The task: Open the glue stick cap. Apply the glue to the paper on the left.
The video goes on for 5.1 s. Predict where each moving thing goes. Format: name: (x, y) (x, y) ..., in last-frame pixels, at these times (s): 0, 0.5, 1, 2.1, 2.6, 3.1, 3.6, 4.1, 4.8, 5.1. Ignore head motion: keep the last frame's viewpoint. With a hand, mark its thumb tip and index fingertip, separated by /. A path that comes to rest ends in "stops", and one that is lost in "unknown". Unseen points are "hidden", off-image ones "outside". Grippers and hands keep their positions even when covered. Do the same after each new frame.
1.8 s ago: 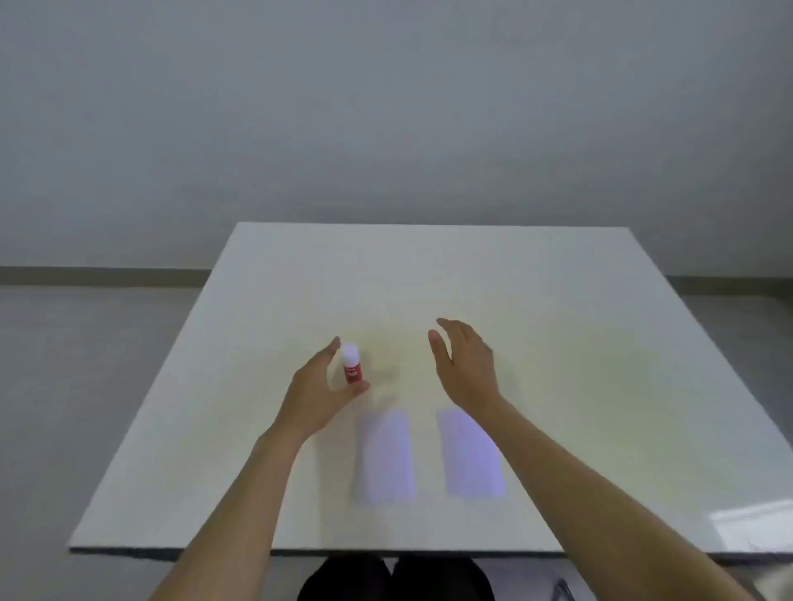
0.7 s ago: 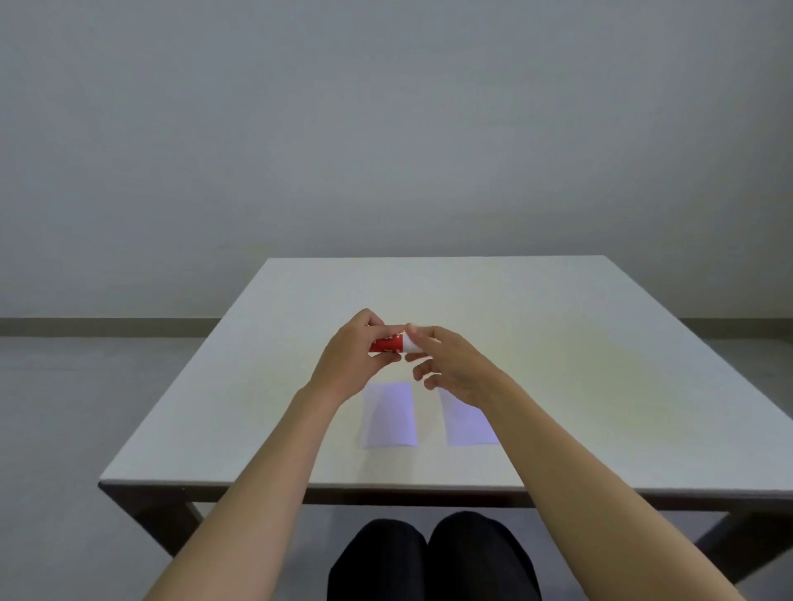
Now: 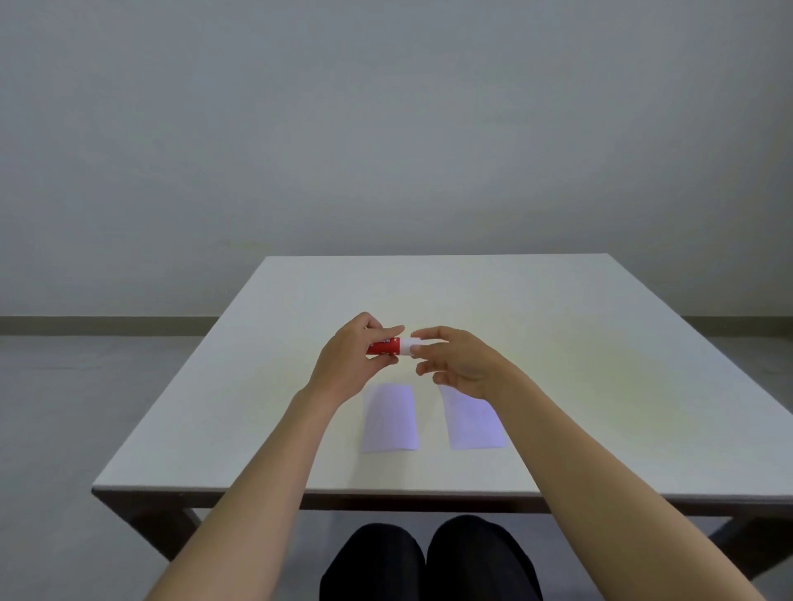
red glue stick: (384, 346) (382, 350) (367, 339) (379, 329) (378, 323) (375, 323) (379, 334) (398, 378) (389, 385) (389, 397)
white glue stick cap: (410, 346) (444, 324) (496, 358) stops
left hand: (395, 354)/(403, 324) (394, 358)/(395, 340) (369, 331)/(369, 326) (380, 318)/(368, 324) (379, 312)/(367, 319) (378, 312)/(366, 320) (381, 326)/(371, 331) (382, 429)/(368, 366) (384, 439)/(380, 377) (385, 439)/(379, 377)
right hand: (409, 344)/(411, 343) (436, 329)/(439, 320) (500, 361)/(491, 354) (408, 325)/(394, 364) (408, 323)/(393, 358) (401, 321)/(389, 352) (396, 330)/(380, 355) (403, 371)/(404, 367) (379, 385)/(379, 389) (385, 386)/(380, 404)

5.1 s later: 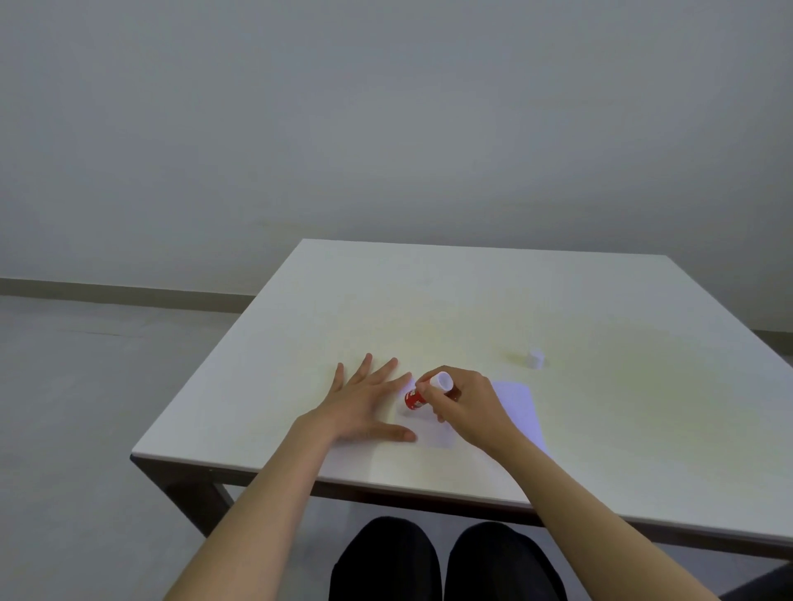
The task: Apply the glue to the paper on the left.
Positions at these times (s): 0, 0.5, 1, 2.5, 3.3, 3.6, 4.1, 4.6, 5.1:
red glue stick: (424, 393) (439, 388) (451, 377) (461, 409) (435, 386) (445, 374) (461, 389) (449, 357) (379, 331)
left hand: (415, 434)/(411, 370) (416, 434)/(414, 367) (415, 433)/(415, 367) (414, 442)/(414, 372) (416, 441)/(411, 368) (414, 440)/(409, 368) (414, 439)/(406, 366) (432, 369)/(422, 340) (379, 326)/(382, 344)
right hand: (420, 381)/(414, 399) (437, 381)/(430, 396) (447, 375)/(443, 379) (459, 398)/(461, 416) (432, 376)/(423, 388) (444, 368)/(435, 383) (464, 379)/(457, 392) (460, 364)/(447, 367) (432, 409)/(427, 389)

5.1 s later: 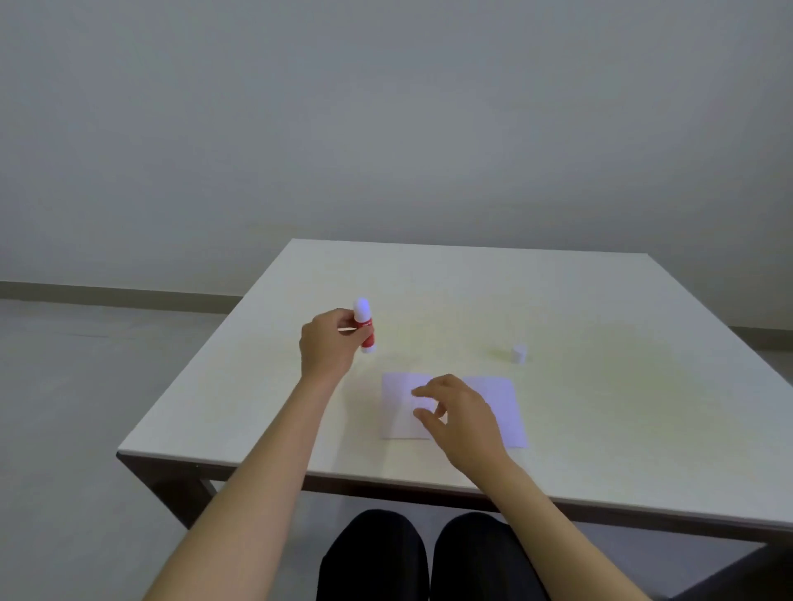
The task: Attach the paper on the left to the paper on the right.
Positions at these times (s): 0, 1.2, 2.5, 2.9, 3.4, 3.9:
small white paper sheet: (406, 405) (438, 358) (493, 396) (495, 405) (498, 406) (496, 413)
left hand: (365, 323)/(369, 340) (427, 375)/(436, 395) (476, 410)/(455, 377) (477, 420)/(454, 386) (479, 424)/(455, 393) (481, 427)/(485, 386)
right hand: (417, 403)/(412, 383) (461, 354)/(454, 341) (522, 408)/(529, 420) (524, 417)/(529, 429) (528, 420)/(535, 428) (519, 413)/(513, 386)

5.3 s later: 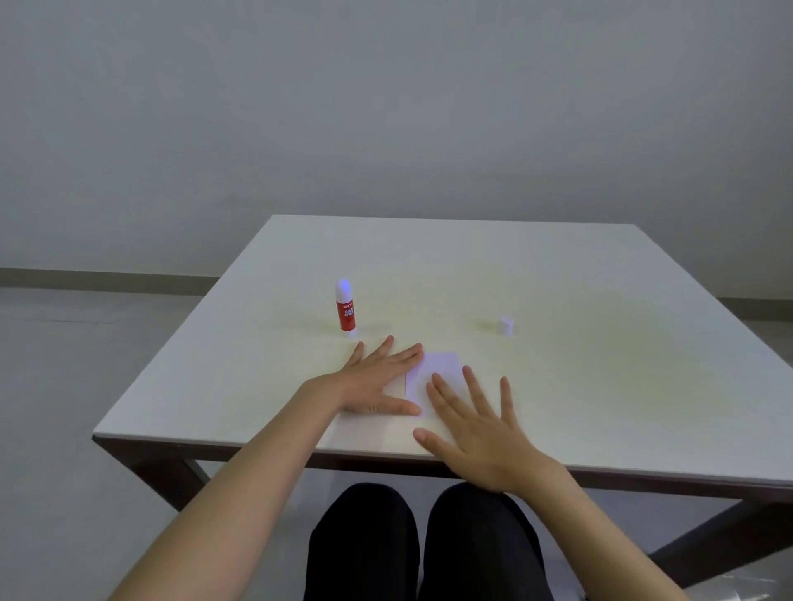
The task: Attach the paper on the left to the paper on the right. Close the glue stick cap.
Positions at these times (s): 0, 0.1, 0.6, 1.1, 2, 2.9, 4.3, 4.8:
red glue stick: (346, 310) (346, 310) (346, 310) (346, 310) (346, 310) (346, 310) (396, 309) (417, 294)
left hand: (421, 408)/(421, 347) (422, 407)/(421, 347) (423, 408)/(422, 346) (422, 414)/(422, 346) (421, 414)/(421, 346) (423, 417)/(421, 344) (404, 302)/(408, 309) (431, 287)/(427, 280)
right hand: (419, 430)/(431, 373) (433, 412)/(451, 362) (398, 410)/(423, 357) (396, 439)/(403, 374) (439, 412)/(449, 368) (424, 399)/(442, 351) (439, 355)/(448, 314) (409, 336)/(425, 336)

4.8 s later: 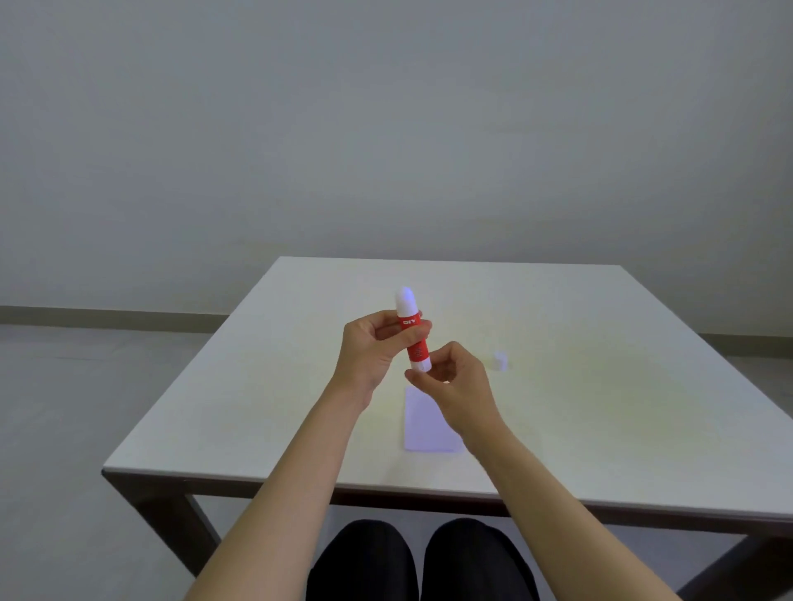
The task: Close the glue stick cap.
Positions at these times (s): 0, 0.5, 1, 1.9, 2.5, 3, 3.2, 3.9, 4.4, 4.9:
red glue stick: (414, 332) (416, 340) (409, 341) (405, 340) (385, 345) (377, 350) (383, 352) (392, 361) (401, 363) (380, 346)
white glue stick cap: (501, 361) (501, 361) (501, 361) (501, 361) (498, 367) (497, 372) (453, 354) (414, 353) (424, 357) (377, 322)
left hand: (426, 326)/(423, 319) (428, 335)/(423, 325) (424, 336)/(418, 330) (417, 330)/(413, 323) (398, 334)/(396, 336) (394, 352)/(394, 334) (396, 356)/(394, 331) (407, 371)/(405, 341) (416, 373)/(418, 353) (386, 337)/(373, 334)
right hand: (407, 371)/(422, 372) (409, 369)/(428, 371) (409, 373)/(417, 379) (400, 366)/(397, 363) (439, 360)/(456, 337) (500, 373)/(496, 360) (454, 357)/(458, 345) (420, 354)/(416, 344) (426, 333)/(445, 365) (432, 344)/(444, 380)

